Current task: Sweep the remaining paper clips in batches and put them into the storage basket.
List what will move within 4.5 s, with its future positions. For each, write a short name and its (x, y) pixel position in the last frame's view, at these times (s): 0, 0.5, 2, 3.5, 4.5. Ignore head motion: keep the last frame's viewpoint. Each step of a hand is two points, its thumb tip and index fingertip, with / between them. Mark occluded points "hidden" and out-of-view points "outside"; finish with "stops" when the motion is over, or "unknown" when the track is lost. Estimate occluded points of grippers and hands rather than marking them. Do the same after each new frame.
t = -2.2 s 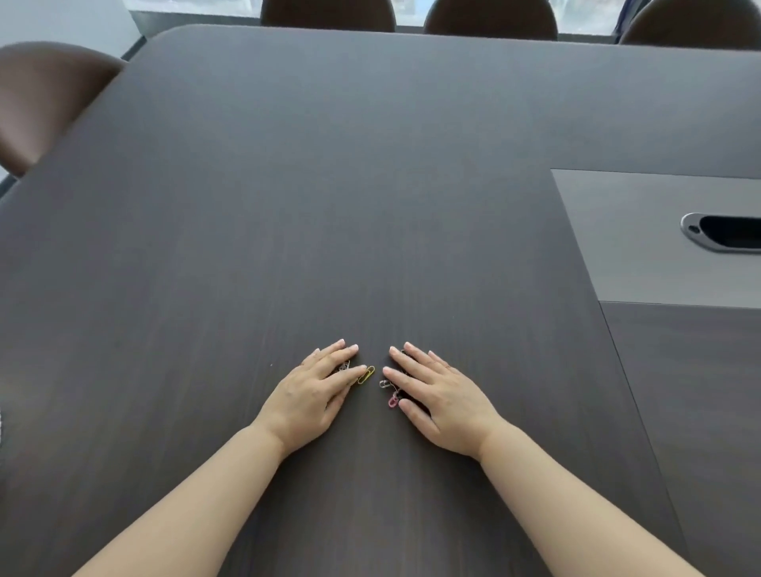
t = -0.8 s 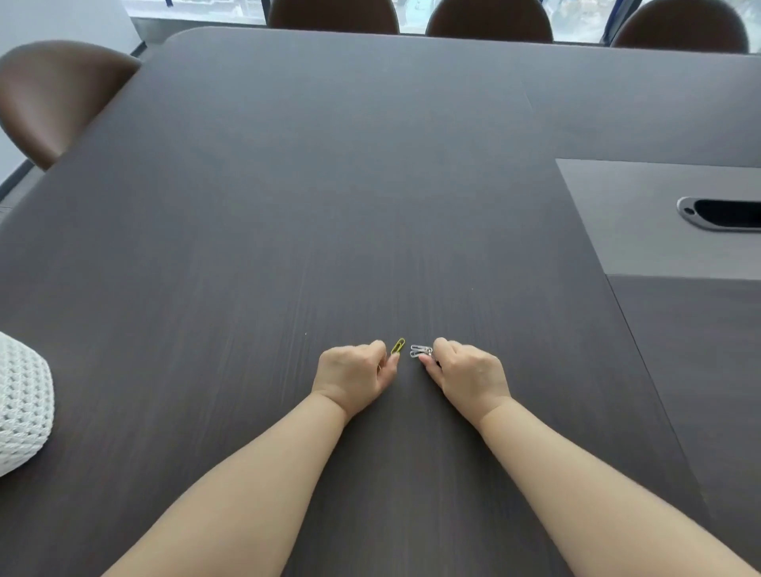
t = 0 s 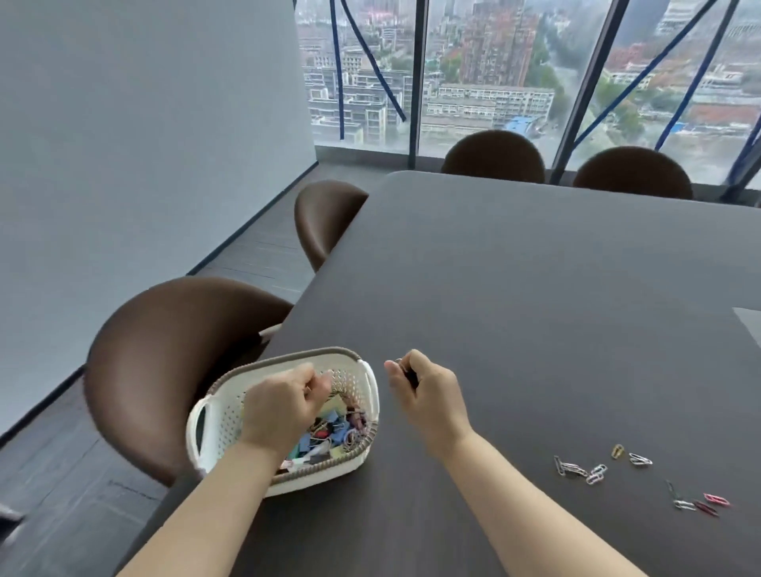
small bunch of white and silver paper clips: (580, 470) (580, 470) (593, 472) (589, 477) (450, 451)
small bunch of yellow, white and pink paper clips: (639, 459) (639, 459) (635, 457) (644, 478) (520, 429)
left hand: (328, 375)/(309, 404) (291, 414)/(280, 395) (623, 487)/(610, 485) (609, 471)/(582, 478) (472, 421)/(446, 450)
right hand: (387, 363)/(406, 385) (313, 389)/(306, 388) (648, 491)/(636, 467) (651, 460)/(656, 489) (504, 419)/(529, 452)

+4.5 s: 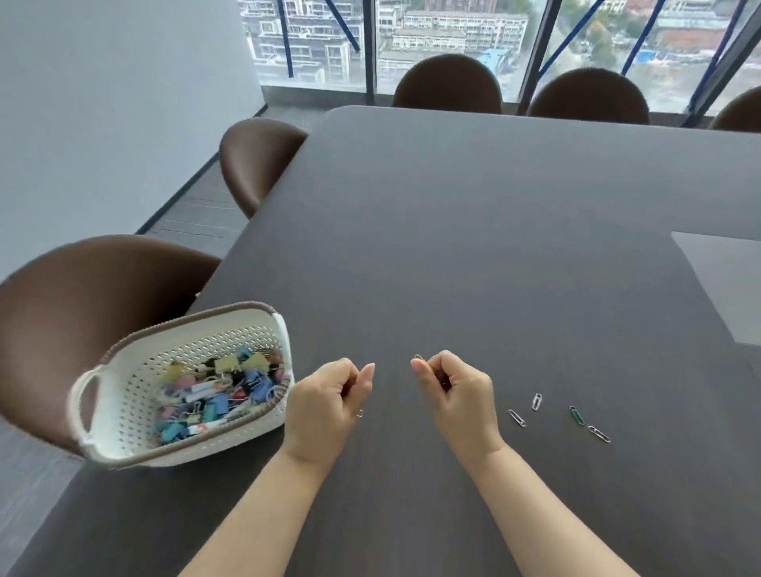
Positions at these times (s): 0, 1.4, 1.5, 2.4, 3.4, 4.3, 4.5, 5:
pair of white paper clips: (527, 410) (527, 410) (527, 410) (541, 392) (533, 397) hidden hidden hidden
green and pale paper clip pair: (589, 425) (589, 425) (589, 425) (571, 407) (573, 416) hidden hidden hidden
left hand: (372, 366)/(349, 399) (466, 427)/(473, 404) (492, 439)/(501, 412) (537, 398)/(527, 389) (512, 403)/(514, 410) (194, 376)/(196, 365) (159, 380)/(156, 354) (106, 381)/(124, 371)
right hand: (414, 360)/(435, 392) (563, 428)/(563, 403) (597, 443)/(597, 422) (554, 426)/(572, 423) (566, 432)/(578, 429) (266, 364)/(264, 358) (219, 347)/(211, 336) (228, 341)/(255, 316)

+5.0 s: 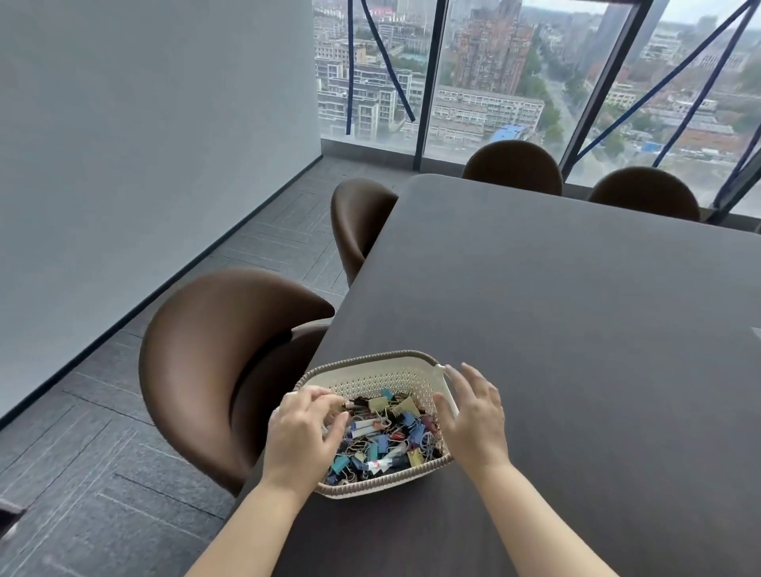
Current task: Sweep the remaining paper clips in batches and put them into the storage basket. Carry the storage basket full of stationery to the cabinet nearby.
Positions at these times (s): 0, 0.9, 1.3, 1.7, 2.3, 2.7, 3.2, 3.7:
white woven storage basket: (375, 422) (274, 504) outside outside outside outside outside outside
left hand: (345, 414)/(341, 405) outside outside unknown
right hand: (433, 390)/(443, 368) (367, 468)/(374, 484) outside outside outside outside outside outside

